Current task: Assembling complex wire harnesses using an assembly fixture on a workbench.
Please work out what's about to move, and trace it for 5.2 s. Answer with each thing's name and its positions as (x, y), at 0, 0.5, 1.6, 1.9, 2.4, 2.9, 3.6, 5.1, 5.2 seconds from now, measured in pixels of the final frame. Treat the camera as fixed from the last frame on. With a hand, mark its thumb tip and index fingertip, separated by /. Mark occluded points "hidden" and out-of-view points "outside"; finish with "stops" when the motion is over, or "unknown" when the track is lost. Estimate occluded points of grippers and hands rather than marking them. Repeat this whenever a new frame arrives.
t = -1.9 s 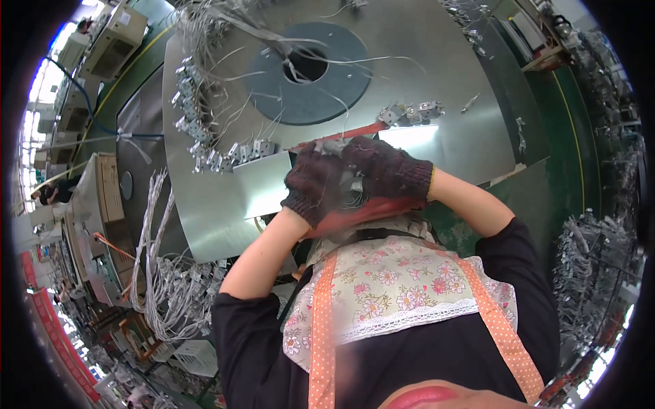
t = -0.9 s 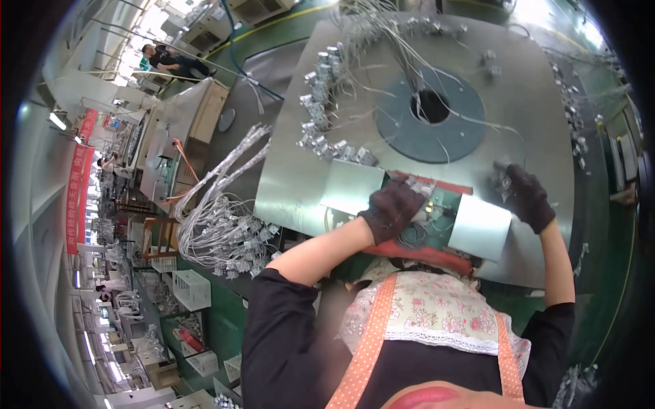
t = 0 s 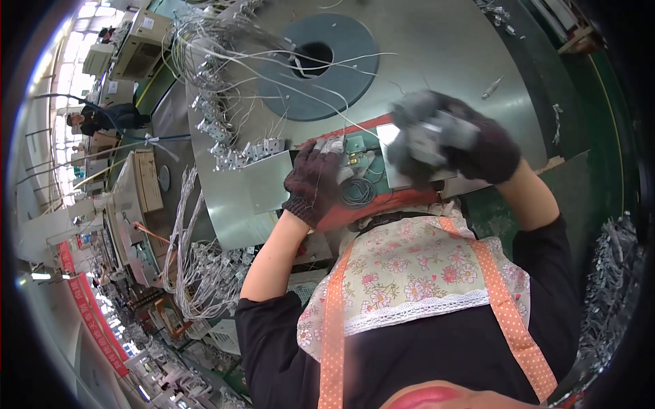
metal thermostat with capillary wire: (425, 141) (365, 127) (366, 125) (373, 129) (352, 159) (344, 157) (359, 161) stops
metal thermostat with capillary wire: (435, 106) (435, 106) (435, 106) (435, 106) (435, 106) (435, 106) (435, 106) (484, 93) (484, 93)
left hand: (353, 172)/(341, 142) (350, 171)/(353, 150) (356, 167)/(347, 141) (356, 167)/(347, 143) (303, 126)/(300, 114) (296, 125)/(285, 104) (355, 171)/(348, 146) (350, 169)/(340, 143) (351, 169)/(341, 143)
right hand: (452, 137)/(407, 126) (387, 144)/(344, 102) (373, 144)/(352, 103) (395, 142)/(361, 107) (365, 161)/(348, 144) (353, 160)/(345, 150) (385, 147)/(372, 126) (485, 117)/(484, 86) (487, 119)/(484, 88)

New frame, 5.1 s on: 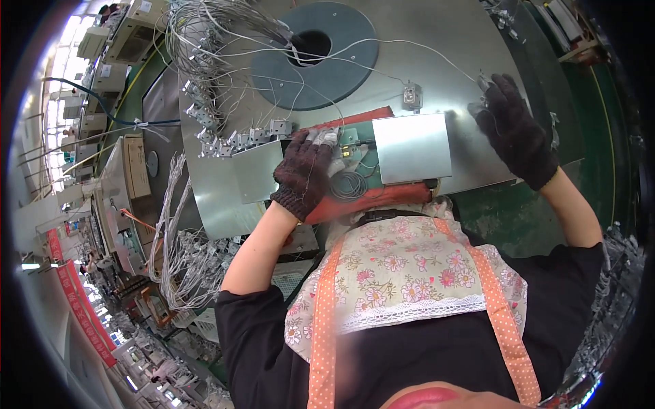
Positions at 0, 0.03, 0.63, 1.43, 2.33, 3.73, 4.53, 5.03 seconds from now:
metal thermostat with capillary wire: (350, 153) (350, 153) (350, 153) (350, 153) hidden (281, 125) (291, 126) (300, 127)
metal thermostat with capillary wire: (485, 92) (485, 93) (441, 194) (350, 117) (326, 119) (330, 154) (342, 152) (350, 151)
metal thermostat with capillary wire: (411, 97) (411, 97) (411, 97) (411, 97) (411, 97) (411, 97) (411, 97) (397, 92)
left hand: (340, 161)/(331, 133) (340, 161)/(331, 133) (342, 160)/(333, 132) (345, 160)/(338, 133) (341, 158)/(352, 139) (284, 120)/(279, 108) (346, 165)/(354, 142) (333, 159)/(325, 136)
right hand: (484, 116)/(486, 85) (485, 119)/(486, 87) (440, 237)/(404, 194) (361, 106)/(331, 96) (346, 135)/(323, 96) (348, 155)/(336, 144) (342, 173)/(341, 146) (397, 102)/(391, 92)

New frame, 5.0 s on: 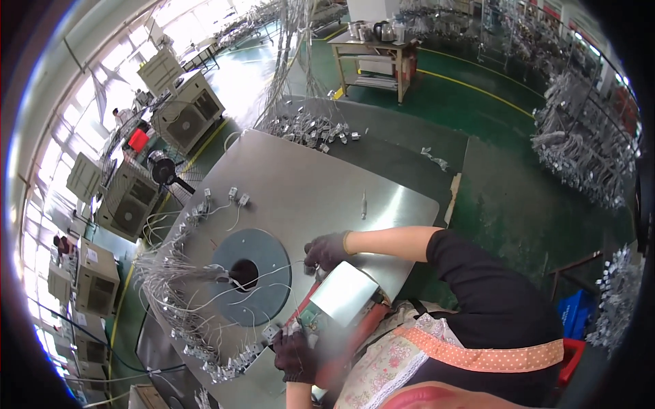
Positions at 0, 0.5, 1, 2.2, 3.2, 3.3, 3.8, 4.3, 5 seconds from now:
metal thermostat with capillary wire: (307, 322) (307, 322) (307, 322) (307, 322) (307, 322) (307, 322) (307, 322) (307, 322) (302, 337)
metal thermostat with capillary wire: (315, 266) (334, 237) (369, 260) (297, 298) (351, 262) (343, 265) (314, 301) (292, 315) (287, 303)
left hand: (313, 337)/(297, 326) (316, 340)/(294, 326) (319, 337)/(302, 323) (319, 336)/(298, 321) (323, 320)/(306, 310) (317, 320)/(305, 308) (315, 319)/(311, 313) (316, 332)/(309, 321) (306, 339)/(298, 324)
right hand: (321, 271)/(313, 267) (330, 239)/(313, 232) (378, 252)/(342, 255) (313, 296)/(286, 290) (347, 272)/(331, 263) (341, 276)/(320, 263) (322, 286)/(301, 287) (319, 308)/(293, 296) (319, 301)/(294, 296)

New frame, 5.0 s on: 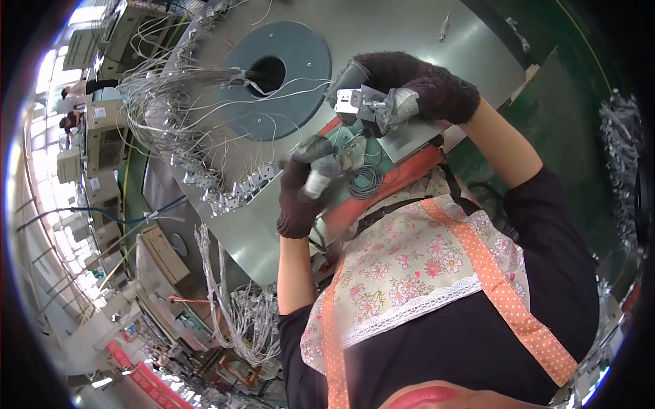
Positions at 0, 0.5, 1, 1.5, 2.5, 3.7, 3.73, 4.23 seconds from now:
metal thermostat with capillary wire: (333, 164) (320, 153) (363, 67) (355, 97) (331, 94) (408, 51) (407, 54) (405, 82)
metal thermostat with capillary wire: (355, 103) (350, 96) (324, 187) (314, 177) (355, 155) (355, 155) (355, 155) hidden
left hand: (336, 167)/(329, 144) (311, 139)/(319, 127) (366, 90)/(359, 77) (276, 148)/(258, 131) (347, 168)/(322, 150) (349, 163)/(329, 143) (349, 162)/(328, 142) (350, 149)/(336, 139)
right hand: (387, 116)/(344, 101) (396, 125)/(338, 101) (365, 155)/(334, 152) (346, 152)/(338, 145) (334, 119)/(324, 109) (400, 50)/(379, 44) (398, 56)/(377, 49) (404, 85)/(378, 79)

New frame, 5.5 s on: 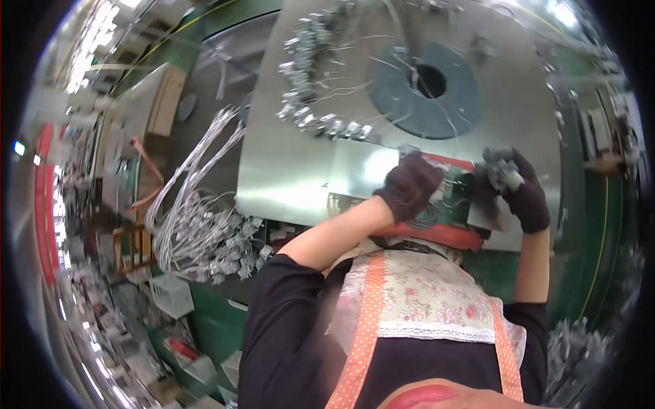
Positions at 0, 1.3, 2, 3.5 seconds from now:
small metal screwdriver: (548, 186) (548, 186) (540, 169) (478, 189)
metal thermostat with capillary wire: (501, 174) (461, 181) hidden hidden
metal thermostat with capillary wire: hidden (466, 183) (447, 184) (445, 185)
left hand: (434, 183)/(436, 177) (441, 150)/(443, 144) (429, 166)/(445, 166) (444, 190)/(447, 173)
right hand: (500, 172)/(492, 152) (447, 180)/(456, 159) (539, 176)/(542, 164) (477, 214)/(479, 192)

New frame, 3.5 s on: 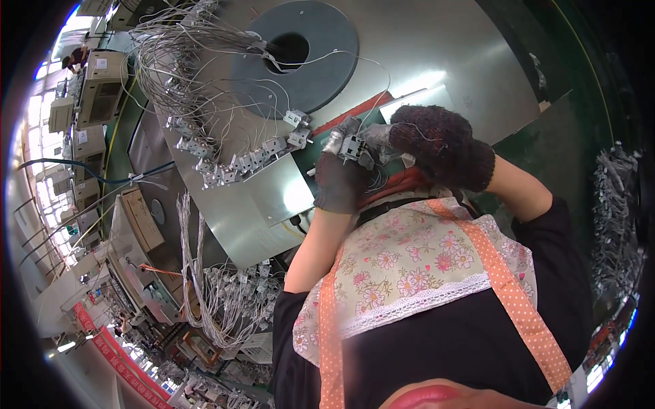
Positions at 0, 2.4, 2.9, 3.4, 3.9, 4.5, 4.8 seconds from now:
small metal screwdriver: (377, 137) (363, 138) (370, 143) (369, 146) (374, 140) (447, 53) (457, 54)
metal thermostat with capillary wire: (353, 148) (356, 143) (355, 149) (353, 149) (355, 147) (353, 132) (351, 142)
left hand: (367, 145)/(363, 122) (347, 129)/(365, 114) (346, 129)/(361, 115) (371, 141)/(374, 124) (355, 130)/(370, 120) (320, 121)/(345, 113) (320, 122)/(352, 116)
right hand: (406, 153)/(384, 135) (394, 135)/(360, 122) (398, 140)/(369, 129) (398, 141)/(364, 131) (396, 137)/(368, 128) (461, 61)/(445, 43) (380, 142)/(354, 125)

